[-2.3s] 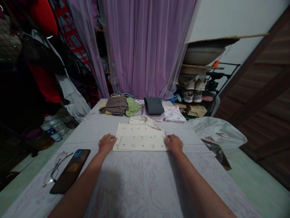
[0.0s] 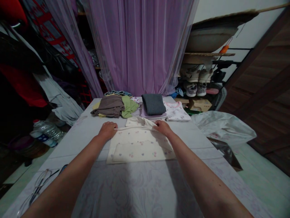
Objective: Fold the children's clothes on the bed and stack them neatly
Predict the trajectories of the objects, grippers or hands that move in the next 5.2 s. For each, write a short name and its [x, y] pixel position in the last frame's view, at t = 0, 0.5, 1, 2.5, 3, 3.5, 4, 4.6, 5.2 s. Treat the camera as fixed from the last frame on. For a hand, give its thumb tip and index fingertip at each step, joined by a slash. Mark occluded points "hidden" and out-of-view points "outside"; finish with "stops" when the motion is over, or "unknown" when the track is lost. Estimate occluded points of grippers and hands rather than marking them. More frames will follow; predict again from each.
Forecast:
cream patterned child's shirt: [140, 143] [138, 146] [141, 145] [142, 146] [142, 147] [143, 146] [140, 146] [143, 145] [147, 146]
left hand: [115, 131]/[117, 130] [111, 144]/[115, 143] [136, 147]/[135, 139] [132, 143]/[130, 137] [130, 152]/[129, 149] [124, 134]/[124, 132] [121, 137]/[118, 132] [142, 151]/[144, 146] [143, 151]/[146, 148]
right hand: [155, 128]/[154, 128] [161, 144]/[156, 141] [153, 143]/[152, 139] [158, 142]/[155, 141] [161, 145]/[157, 137] [160, 137]/[160, 140] [155, 134]/[156, 134] [156, 139]/[150, 137] [163, 139]/[158, 137]

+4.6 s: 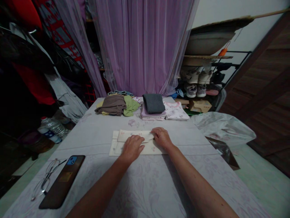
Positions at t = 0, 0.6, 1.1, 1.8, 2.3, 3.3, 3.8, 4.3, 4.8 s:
cream patterned child's shirt: [142, 140] [146, 141] [148, 142] [138, 141] [141, 142] [139, 142] [137, 142] [140, 141] [150, 141]
left hand: [142, 145]/[143, 141] [142, 146]/[145, 143] [145, 143]/[146, 143] [135, 139]/[132, 131] [127, 138]/[122, 131] [122, 137]/[118, 131] [116, 139]/[112, 143] [122, 137]/[119, 139] [148, 128]/[148, 130]
right hand: [155, 135]/[150, 134] [162, 135]/[157, 134] [160, 134]/[157, 134] [138, 140]/[139, 132] [154, 138]/[157, 131] [155, 139]/[157, 132] [143, 144]/[141, 136] [138, 148]/[136, 142] [145, 128]/[142, 130]

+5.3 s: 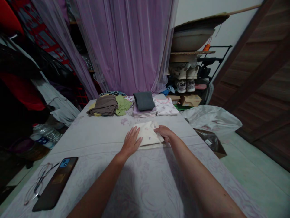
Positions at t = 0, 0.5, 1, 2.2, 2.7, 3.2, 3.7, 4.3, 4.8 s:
cream patterned child's shirt: [148, 135] [149, 136] [145, 137] [143, 126] [141, 131] [139, 135] [138, 135] [169, 103] [164, 104]
left hand: [140, 137]/[139, 129] [144, 139]/[143, 133] [144, 134]/[141, 127] [139, 122]/[136, 119] [144, 144]/[144, 140] [135, 141]/[131, 133] [132, 139]/[130, 133] [126, 138]/[126, 133] [126, 138]/[125, 134]
right hand: [152, 130]/[152, 129] [156, 134]/[156, 126] [147, 136]/[147, 129] [168, 132]/[165, 129] [165, 133]/[162, 131] [149, 135]/[150, 130] [148, 135]/[147, 132] [176, 101]/[175, 98] [168, 106]/[169, 105]

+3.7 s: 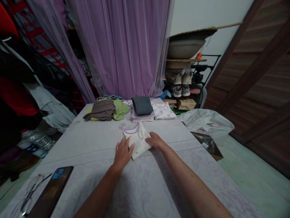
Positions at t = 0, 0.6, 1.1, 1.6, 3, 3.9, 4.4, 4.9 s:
cream patterned child's shirt: [137, 140] [167, 108] [162, 108] hidden [163, 110] stops
left hand: [131, 145]/[129, 138] [125, 144]/[124, 138] [124, 144]/[124, 139] [124, 145]/[124, 139] [125, 144]/[125, 138] [117, 119]/[114, 110] [102, 112]/[102, 112] unknown
right hand: [147, 140]/[146, 137] [174, 106]/[172, 103] [166, 110]/[167, 110] unknown

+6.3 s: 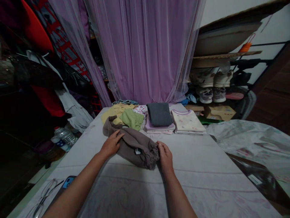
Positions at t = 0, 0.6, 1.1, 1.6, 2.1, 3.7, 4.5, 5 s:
brown child's pants: [134, 147] [141, 156] [144, 166] [125, 144] hidden [107, 128] stops
green child's shorts: [132, 119] [132, 119] [132, 119] [132, 119] [132, 119] [139, 175] [151, 179] [168, 181]
left hand: [119, 143]/[124, 134] [123, 162]/[124, 161] [125, 174]/[127, 151] [100, 133]/[102, 126] unknown
right hand: [159, 144]/[156, 142] [174, 144]/[174, 135] [181, 156]/[179, 151] [166, 147]/[163, 146] [160, 145]/[157, 145] unknown

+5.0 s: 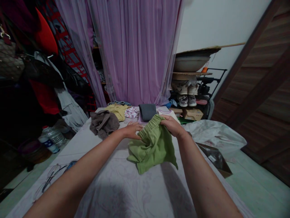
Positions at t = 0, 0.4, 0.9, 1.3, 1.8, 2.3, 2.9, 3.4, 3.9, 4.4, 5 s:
green child's shorts: [153, 145] [149, 122] [138, 152] [141, 155] [143, 156] [144, 158] [149, 158] [150, 157] [148, 155] [143, 159] [131, 114]
left hand: [140, 138]/[145, 134] [128, 118]/[132, 115] [123, 174]/[129, 173] [116, 146]/[114, 142] [115, 146]/[113, 146] [129, 142]/[130, 138] [143, 138]/[143, 137] [144, 133]/[143, 132] [129, 140]/[129, 135] [118, 148]/[115, 150] [113, 108]/[112, 107]
right hand: [159, 124]/[154, 122] [173, 120]/[169, 118] [162, 162]/[155, 161] [170, 148]/[168, 145] [168, 143]/[172, 137] unknown

